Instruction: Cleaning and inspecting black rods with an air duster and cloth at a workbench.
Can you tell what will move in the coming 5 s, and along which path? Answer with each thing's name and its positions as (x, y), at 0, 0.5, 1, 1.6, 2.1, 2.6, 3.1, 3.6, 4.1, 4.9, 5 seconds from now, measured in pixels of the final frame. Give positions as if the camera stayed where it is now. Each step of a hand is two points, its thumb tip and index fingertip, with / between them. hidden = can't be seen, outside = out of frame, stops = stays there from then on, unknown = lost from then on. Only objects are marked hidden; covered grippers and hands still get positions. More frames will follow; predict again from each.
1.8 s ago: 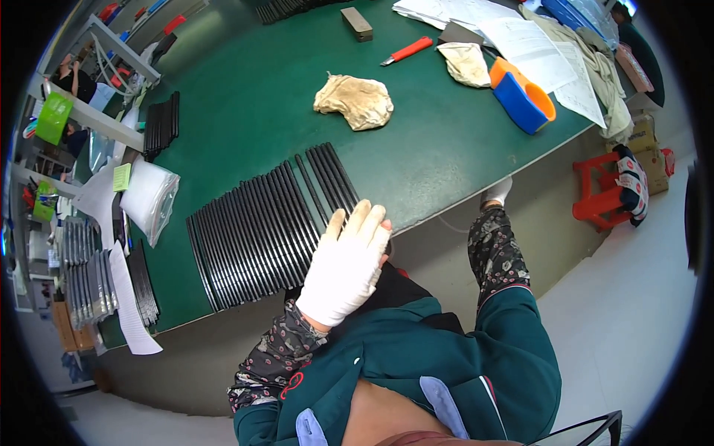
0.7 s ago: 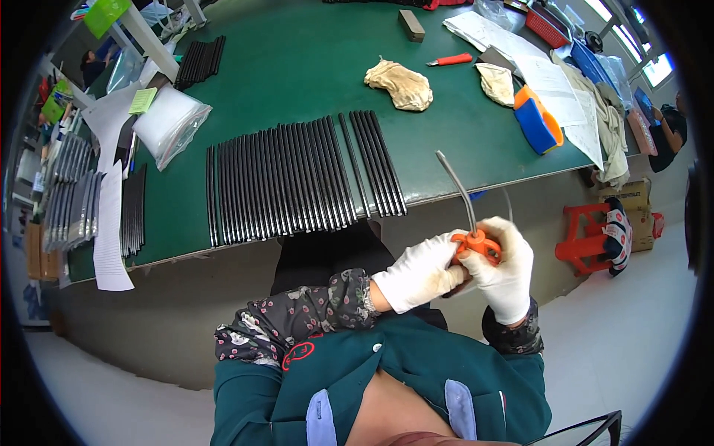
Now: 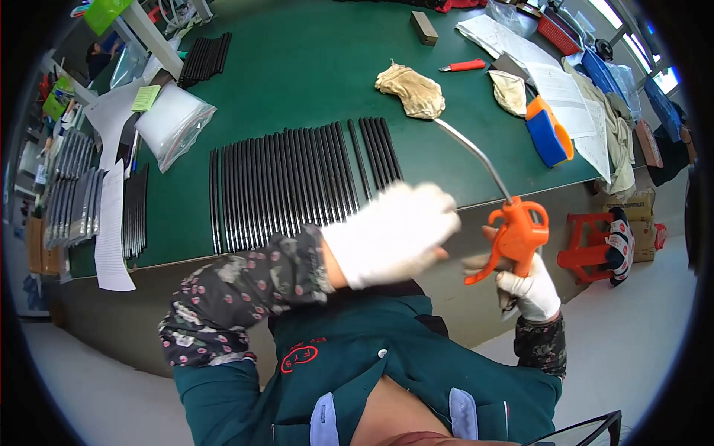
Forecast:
orange air duster gun: (519, 234) (489, 225) (483, 222) (495, 221) (492, 234) (483, 225) (458, 195) (436, 198) (430, 170) (411, 176) (416, 166)
left hand: (425, 247)/(443, 220) (375, 200)/(396, 136) (376, 206)/(394, 135) (376, 203)/(392, 132) (384, 258)/(405, 194) (375, 253)/(405, 196) (378, 251)/(407, 194) (381, 250)/(408, 195) stops
right hand: (492, 274)/(486, 234) (488, 260)/(486, 244) (485, 254)/(485, 236) (490, 254)/(492, 239) (488, 267)/(484, 247) (484, 255)/(483, 235) (468, 228)/(470, 203) (453, 220)/(453, 198) (445, 203)/(447, 182) (430, 204)/(432, 185) (431, 195)/(434, 176)

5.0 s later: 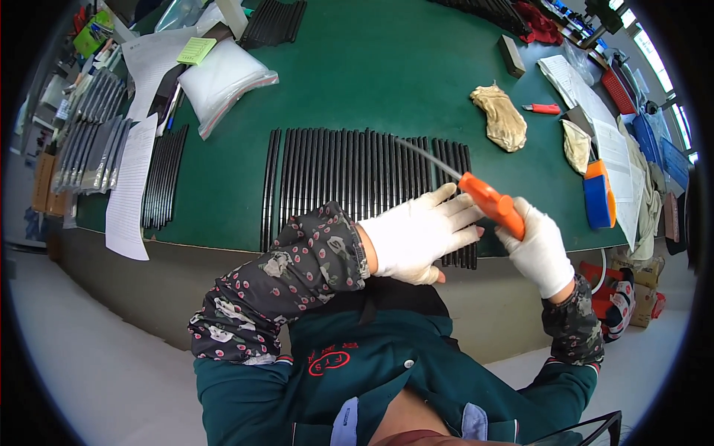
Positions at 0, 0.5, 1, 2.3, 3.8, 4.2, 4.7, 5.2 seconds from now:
orange air duster gun: (489, 201) (477, 193) (544, 244) (530, 312) (464, 260) (450, 272) (432, 253) (458, 257)
left hand: (440, 276)/(480, 231) (439, 275)/(479, 229) (432, 276)/(473, 229) (445, 208)/(454, 175) (314, 180)/(331, 140) (314, 178)/(333, 139) (317, 177)/(332, 138) (319, 187)/(325, 142)
right hand: (496, 232)/(503, 215) (489, 222)/(497, 205) (536, 277)/(538, 250) (512, 332)/(515, 321) (483, 282)/(481, 268) (477, 281)/(469, 267) (450, 274)/(446, 262) (465, 286)/(468, 264)

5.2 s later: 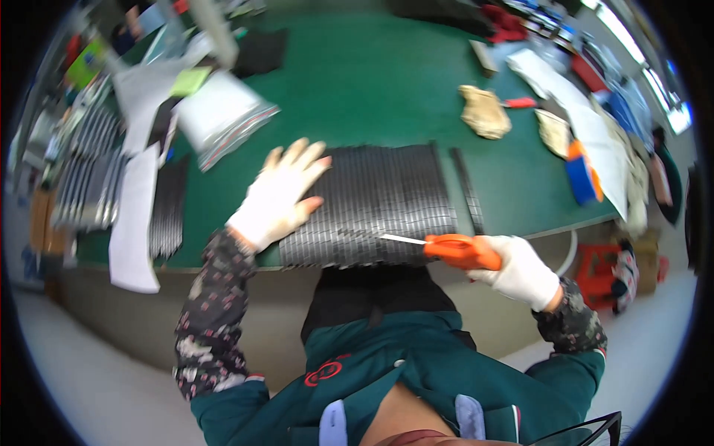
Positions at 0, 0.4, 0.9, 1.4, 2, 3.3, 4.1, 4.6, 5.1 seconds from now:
orange air duster gun: (460, 251) (547, 271) (518, 233) (522, 205) (481, 205) (492, 202) hidden hidden hidden
pair of black rods: (467, 190) (467, 190) (467, 190) (467, 190) (467, 190) (467, 190) (497, 188) (445, 194) hidden
left hand: (321, 203)/(322, 160) (306, 203)/(304, 147) (250, 182)/(232, 132) (225, 196)/(204, 154) (230, 198)/(210, 156) (232, 199)/(215, 159) (261, 216)/(236, 170) (276, 225)/(250, 174) (454, 286)/(479, 254)
right hand: (471, 276)/(470, 256) (531, 282)/(530, 271) (509, 228)/(503, 228) (514, 194)/(508, 192) (472, 196)/(470, 199) (482, 197)/(479, 197) (513, 214)/(527, 200) (461, 212)/(463, 197) (432, 146)/(421, 140)

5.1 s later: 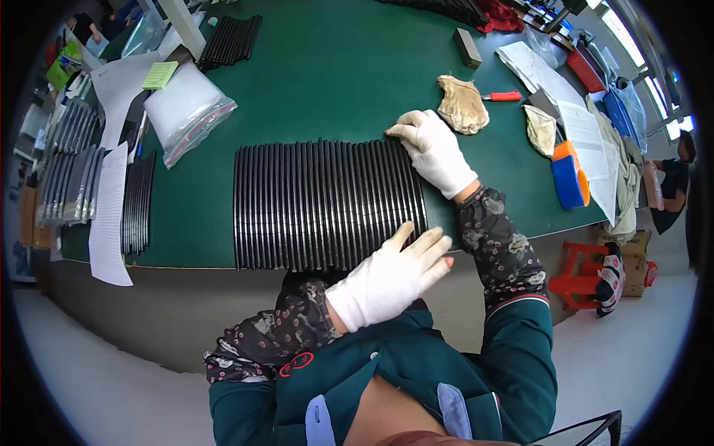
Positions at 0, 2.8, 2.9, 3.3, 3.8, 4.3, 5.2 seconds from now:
stained beige wiping cloth: (462, 105) (443, 160) (434, 174) (435, 207) (384, 213) (439, 331) (421, 310)
large row of black rods: (328, 204) (339, 219) (339, 219) (339, 219) (339, 219) (339, 219) (352, 221)
left hand: (418, 291)/(446, 260) (393, 177)/(416, 154) (392, 178)/(413, 154) (398, 178)/(419, 151) (404, 181)/(428, 150) (409, 177)/(429, 151) (424, 191)/(418, 153)
right hand: (403, 141)/(392, 135) (442, 171)/(445, 153) (435, 185)/(436, 167) (430, 221)/(431, 205) (386, 243)/(373, 229) (441, 336)/(432, 326) (431, 320)/(424, 314)

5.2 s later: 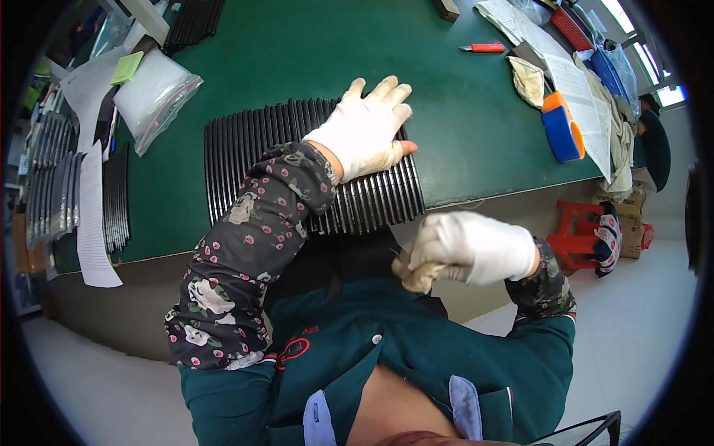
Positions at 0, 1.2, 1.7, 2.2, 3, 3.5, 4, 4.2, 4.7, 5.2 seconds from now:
stained beige wiping cloth: (415, 272) (337, 179) (334, 250) (337, 268) (268, 200) (281, 319) (270, 264) (241, 152) (208, 193) (246, 285)
large row of black rods: (330, 181) (298, 171) stops
left hand: (408, 146)/(399, 108) (363, 132)/(384, 92) (376, 131)/(390, 93) (371, 130)/(384, 90) (299, 134)/(313, 92) (305, 131)/(318, 92) (285, 113)/(296, 65) (253, 138)/(263, 93) (257, 131)/(268, 93) (256, 132)/(268, 94)
right hand: (427, 283)/(419, 277) (354, 214)/(332, 198) (370, 283)/(347, 279) (380, 289)/(356, 274) (293, 242)/(273, 236) (298, 312)/(274, 309) (298, 278)/(270, 263) (268, 165)/(233, 139) (233, 223)/(205, 213) (278, 312)/(258, 312)

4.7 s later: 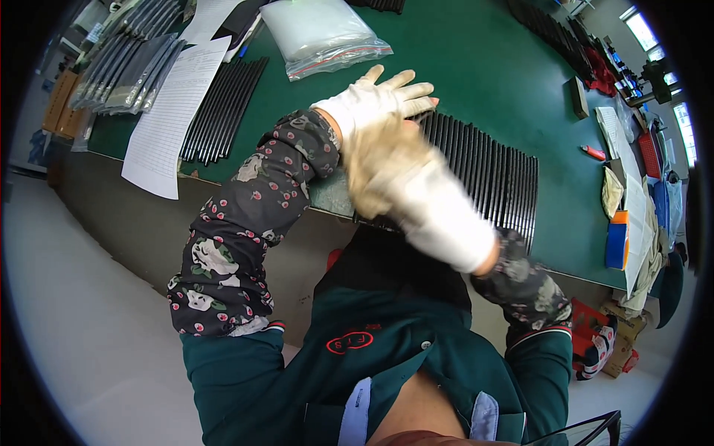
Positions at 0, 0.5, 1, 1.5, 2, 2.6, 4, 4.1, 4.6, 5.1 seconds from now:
stained beige wiping cloth: (379, 165) (365, 269) (385, 286) (364, 304) (375, 170) (392, 290) (447, 79) (439, 89) (357, 161) (379, 90)
large row of black rods: (463, 176) (463, 176) (447, 187) (443, 188) (468, 179) (448, 185) (442, 177) stops
left hand: (406, 127)/(432, 100) (405, 128)/(430, 101) (405, 156)/(430, 119) (409, 145)/(437, 116) (403, 140)/(433, 112) (398, 143)/(430, 114) (389, 251)/(406, 239) (385, 249)/(402, 235) (370, 246)/(392, 229) (378, 240)/(402, 222)
right hand: (388, 206)/(370, 183) (385, 306)/(368, 300) (407, 305)/(391, 290) (386, 307)/(363, 298) (392, 205)/(376, 190) (417, 301)/(400, 285) (457, 80)/(439, 69) (453, 85)/(435, 78) (371, 230)/(352, 211) (372, 116)/(368, 111)

